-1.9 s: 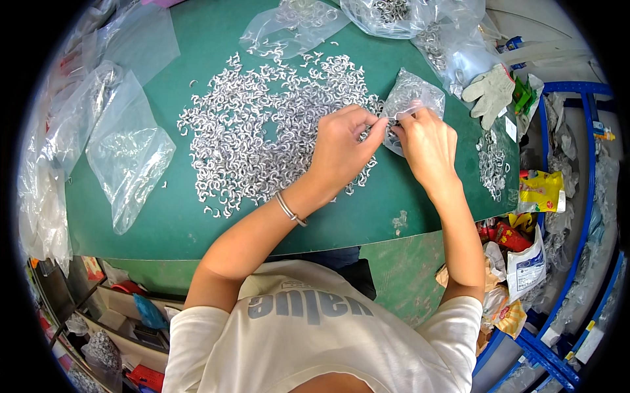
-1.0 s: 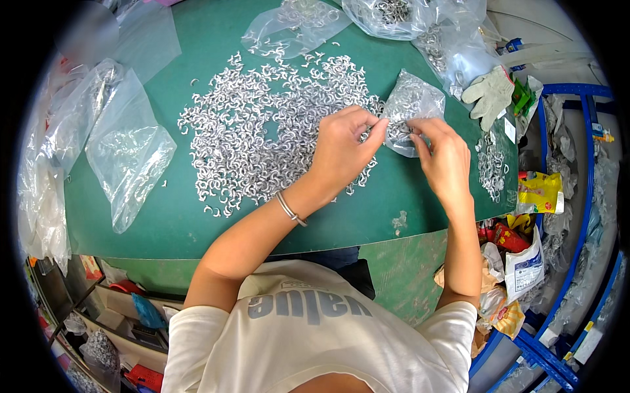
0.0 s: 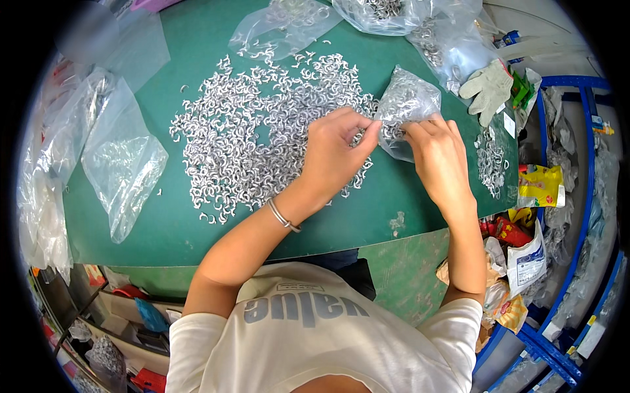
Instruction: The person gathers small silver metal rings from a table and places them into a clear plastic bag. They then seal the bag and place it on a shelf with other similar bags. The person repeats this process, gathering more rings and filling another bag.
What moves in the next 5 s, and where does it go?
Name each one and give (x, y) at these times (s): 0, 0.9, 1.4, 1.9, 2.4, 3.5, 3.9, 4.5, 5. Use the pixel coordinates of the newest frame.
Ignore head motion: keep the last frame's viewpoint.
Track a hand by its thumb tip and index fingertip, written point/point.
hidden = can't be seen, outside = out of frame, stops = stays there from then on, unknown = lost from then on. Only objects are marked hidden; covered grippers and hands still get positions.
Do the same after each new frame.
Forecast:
clear plastic bag of small silver metal pieces: (407, 106) (409, 104) (408, 107) (411, 102) (406, 108) (404, 109) (406, 107) (405, 114) (418, 115)
left hand: (378, 127)/(369, 129) (381, 133)/(374, 134) (382, 134)/(389, 181) (381, 163)/(384, 169) (374, 149)/(374, 159) (375, 143)/(376, 154) (378, 143)/(378, 152) (394, 172)/(397, 191) (397, 107)/(364, 113)
right hand: (416, 139)/(412, 135) (397, 139)/(400, 135) (401, 161)/(399, 151) (391, 140)/(392, 131) (409, 127)/(411, 124) (412, 124)/(410, 116) (402, 118)/(402, 113) (427, 156)/(418, 138) (440, 163)/(435, 154)

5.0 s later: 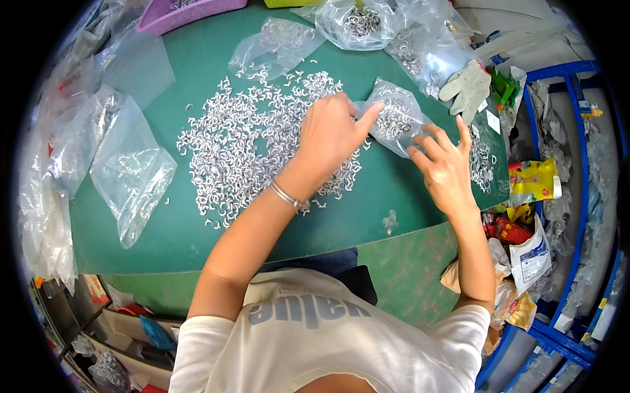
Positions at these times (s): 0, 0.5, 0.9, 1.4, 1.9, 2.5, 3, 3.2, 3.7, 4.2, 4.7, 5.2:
clear plastic bag of small silver metal pieces: (395, 117) (449, 115) (453, 144) (443, 139) (450, 141) (462, 139) (452, 142) (457, 140) (452, 131) (454, 129) (455, 142) (448, 145)
left hand: (376, 112)/(348, 121) (467, 75)/(445, 81) (451, 120)/(429, 124) (437, 108)/(423, 107) (440, 115)/(421, 116) (456, 116)/(450, 111) (456, 123)/(449, 120) (459, 121)/(454, 116) (446, 126)/(449, 148) (437, 148)/(444, 166) (463, 124)/(443, 108) (434, 129)/(418, 122)
right hand: (421, 159)/(416, 151) (493, 135)/(490, 127) (472, 168)/(470, 159) (458, 162)/(458, 157) (466, 163)/(466, 157) (460, 174)/(462, 167) (450, 154)/(455, 153) (460, 151)/(463, 148) (471, 140)/(473, 136) (461, 160)/(458, 151) (470, 157)/(479, 152) (456, 164)/(460, 175)

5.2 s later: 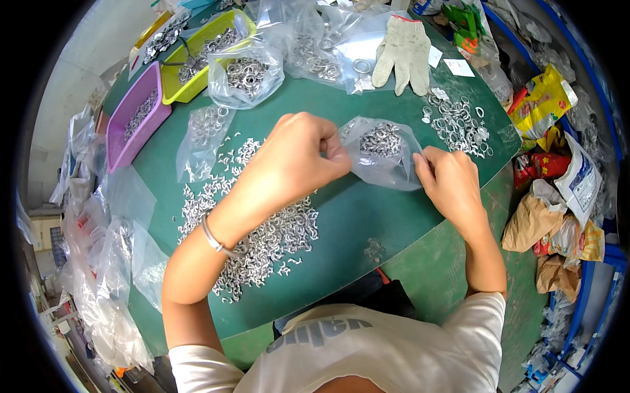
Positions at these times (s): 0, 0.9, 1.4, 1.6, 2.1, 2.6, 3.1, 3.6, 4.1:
clear plastic bag of small silver metal pieces: (382, 151) (395, 137) (386, 140) (380, 141) (384, 140) (390, 139) (382, 142) (386, 130) (388, 140)
left hand: (343, 152)/(322, 156) (372, 102)/(352, 111) (363, 120)/(342, 138) (374, 114)/(351, 136) (368, 116)/(348, 140) (367, 122)/(345, 143) (373, 123)/(344, 143) (352, 151)/(365, 171) (359, 158)/(352, 172)
right hand: (416, 158)/(429, 166) (431, 114)/(436, 139) (429, 135)/(429, 127) (404, 150)/(393, 131) (415, 164)/(392, 136) (423, 187)/(386, 162) (396, 137)/(393, 131) (394, 173)/(397, 152) (417, 129)/(424, 122)

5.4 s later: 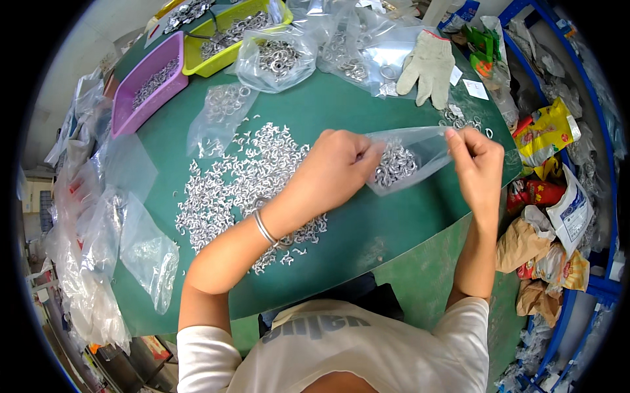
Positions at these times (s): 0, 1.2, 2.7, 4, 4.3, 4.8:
clear plastic bag of small silver metal pieces: (402, 159) (390, 178) (390, 173) (395, 193) (392, 197) (388, 199)
left hand: (382, 146)/(360, 173) (364, 161)/(345, 191) (409, 113)/(394, 141) (362, 183)/(335, 199) (367, 182)/(336, 194) (366, 183)/(332, 198)
right hand: (446, 134)/(457, 159) (417, 233)/(419, 221) (433, 165)/(438, 160) (419, 230)/(415, 206) (398, 222)/(386, 200) (391, 230)/(367, 205)

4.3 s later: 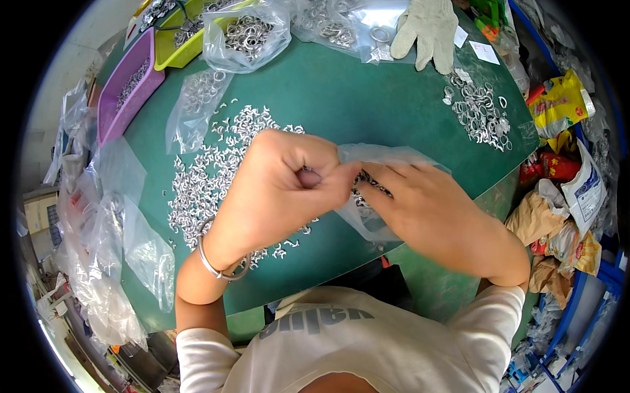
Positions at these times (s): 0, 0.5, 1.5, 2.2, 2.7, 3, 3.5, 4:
clear plastic bag of small silver metal pieces: (382, 189) (377, 191) (371, 197) (379, 193) (377, 202) (368, 207) (360, 210) (360, 194)
left hand: (347, 173)/(307, 193) (346, 175)/(303, 198) (337, 186)/(293, 210) (353, 183)/(314, 208) (333, 196)/(307, 225) (335, 209)/(292, 229) (327, 218)/(281, 238) (331, 225)/(284, 242)
right hand: (394, 215)/(378, 190) (385, 225)/(356, 195) (397, 267)/(380, 246) (396, 234)/(387, 208) (405, 275)/(385, 248) (428, 259)/(422, 236) (415, 265)/(407, 244) (385, 266)/(380, 251)

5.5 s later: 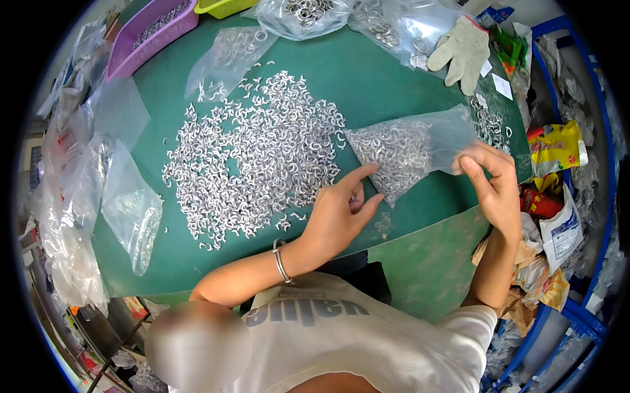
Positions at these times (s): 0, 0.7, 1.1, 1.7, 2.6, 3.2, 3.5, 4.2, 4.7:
clear plastic bag of small silver metal pieces: (404, 152) (411, 151) (412, 150) (404, 158) (380, 186) (342, 197) (349, 200) (435, 142) (416, 147)
left hand: (372, 201)/(374, 171) (380, 213)/(382, 184) (374, 211)/(376, 185) (380, 155)/(367, 147) (356, 162)/(342, 155) (312, 177)/(293, 184) (326, 181)/(305, 190) (434, 96)/(393, 101) (385, 147)/(361, 156)
right hand: (461, 157)/(459, 164) (474, 133)/(471, 146) (472, 127)/(470, 138) (394, 204)/(386, 188) (408, 229)/(413, 209) (402, 240)/(393, 222) (413, 250)/(404, 232) (516, 168)/(513, 156) (439, 191)/(476, 174)

